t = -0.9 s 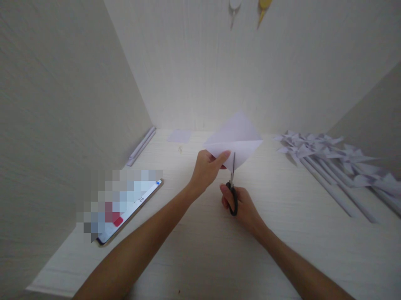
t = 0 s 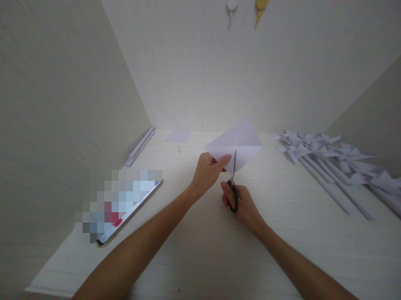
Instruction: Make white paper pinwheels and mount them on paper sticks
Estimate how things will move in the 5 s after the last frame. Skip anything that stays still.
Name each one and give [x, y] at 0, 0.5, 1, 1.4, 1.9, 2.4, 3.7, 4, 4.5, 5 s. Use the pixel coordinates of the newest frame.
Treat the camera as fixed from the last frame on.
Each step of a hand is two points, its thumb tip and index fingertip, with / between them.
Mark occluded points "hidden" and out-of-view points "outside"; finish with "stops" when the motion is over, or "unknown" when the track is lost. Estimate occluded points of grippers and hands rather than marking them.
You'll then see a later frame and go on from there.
large white paper square: [236, 146] [235, 146] [236, 146] [236, 146] [236, 146] [218, 134] [224, 135] [221, 127] [221, 129] [225, 135]
black-handled scissors: [232, 182] [232, 182] [233, 182] [232, 182] [233, 181] [244, 177] [244, 175] [231, 182] stops
left hand: [232, 154]/[231, 159] [232, 155]/[231, 160] [232, 155]/[232, 159] [232, 155]/[231, 159] [232, 155]/[232, 159] [213, 141]/[211, 138] [227, 155]/[224, 156] [225, 150]/[224, 147] [223, 151]/[224, 149] [225, 155]/[226, 154]
right hand: [220, 183]/[227, 204] [221, 182]/[227, 204] [221, 182]/[228, 205] [221, 182]/[228, 205] [220, 182]/[226, 203] [226, 179]/[225, 190] [231, 177]/[228, 192] [220, 185]/[225, 204] stops

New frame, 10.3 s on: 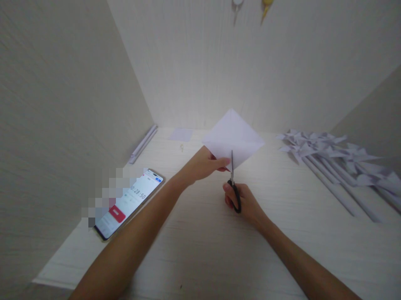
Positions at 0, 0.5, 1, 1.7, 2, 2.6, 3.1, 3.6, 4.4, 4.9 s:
large white paper square: [232, 140] [233, 144] [233, 143] [233, 138] [208, 118] [240, 153] [231, 140] [222, 126] [230, 132] [231, 132]
black-handled scissors: [232, 181] [233, 180] [233, 180] [233, 180] [234, 181] [261, 176] [252, 175] [232, 184] stops
left hand: [231, 161]/[231, 159] [232, 164]/[232, 162] [232, 164]/[232, 163] [232, 157]/[230, 157] [216, 139]/[213, 133] [229, 157]/[225, 157] [229, 154]/[227, 150] [223, 141]/[222, 136] [230, 148]/[229, 143] [230, 149]/[229, 143]
right hand: [222, 184]/[230, 204] [222, 183]/[232, 204] [222, 183]/[232, 203] [221, 184]/[228, 203] [224, 183]/[227, 203] [239, 172]/[243, 181] [244, 174]/[230, 191] [222, 187]/[224, 208] stops

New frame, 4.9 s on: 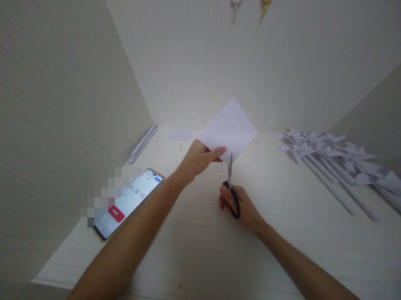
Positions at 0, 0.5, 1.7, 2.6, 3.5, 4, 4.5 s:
large white paper square: [229, 132] [229, 132] [229, 133] [237, 143] stops
left hand: [229, 148]/[228, 143] [229, 148]/[228, 143] [228, 148]/[228, 142] [234, 156]/[233, 153] stops

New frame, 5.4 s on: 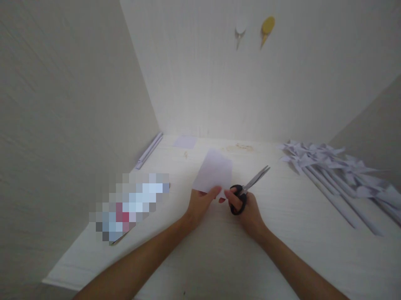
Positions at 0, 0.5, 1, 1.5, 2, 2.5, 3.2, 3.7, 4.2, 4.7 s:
large white paper square: [213, 174] [205, 176] [208, 176] [210, 177] [210, 177] [210, 177] [208, 178] [186, 171] stops
black-handled scissors: [246, 189] [243, 191] [245, 191] [245, 190] [243, 190] [244, 189] [242, 187] [222, 203] [220, 207] [219, 206]
left hand: [219, 186]/[217, 190] [216, 185]/[214, 183] [217, 186]/[213, 180] [219, 188]/[217, 184] [219, 188]/[215, 182] [219, 188]/[216, 182] [218, 188]/[218, 187] [200, 174]/[205, 180] stops
right hand: [224, 191]/[225, 201] [219, 197]/[222, 198] [220, 197]/[223, 197] [220, 194]/[226, 198] [220, 195]/[226, 199] [220, 195]/[227, 198] [222, 192]/[225, 198] [220, 207]/[222, 224] [214, 215]/[228, 229] [214, 214]/[228, 230]

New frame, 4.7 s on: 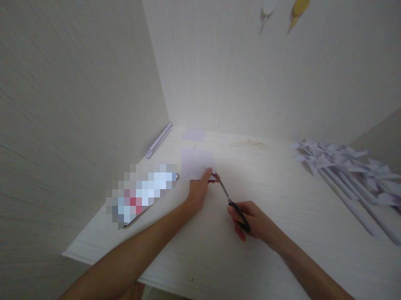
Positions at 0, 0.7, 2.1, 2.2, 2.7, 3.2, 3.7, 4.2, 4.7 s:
large white paper square: [198, 163] [195, 163] [218, 167] [218, 168] [223, 169] [222, 171] [197, 160] stops
black-handled scissors: [230, 201] [234, 196] [254, 187] [255, 188] [259, 187] [260, 187] [236, 195] [233, 202] [233, 202]
left hand: [210, 168]/[213, 172] [210, 167]/[211, 169] [226, 179]/[220, 169] [226, 178]/[221, 168] [228, 182]/[223, 171] [232, 185]/[230, 179] [212, 165]/[213, 167] stops
right hand: [224, 208]/[237, 224] [225, 205]/[234, 218] [231, 197]/[239, 194] [229, 199]/[239, 195] [233, 193]/[242, 193] [236, 188]/[244, 192] [229, 203]/[240, 217] [226, 210]/[239, 223] [226, 209]/[239, 224]

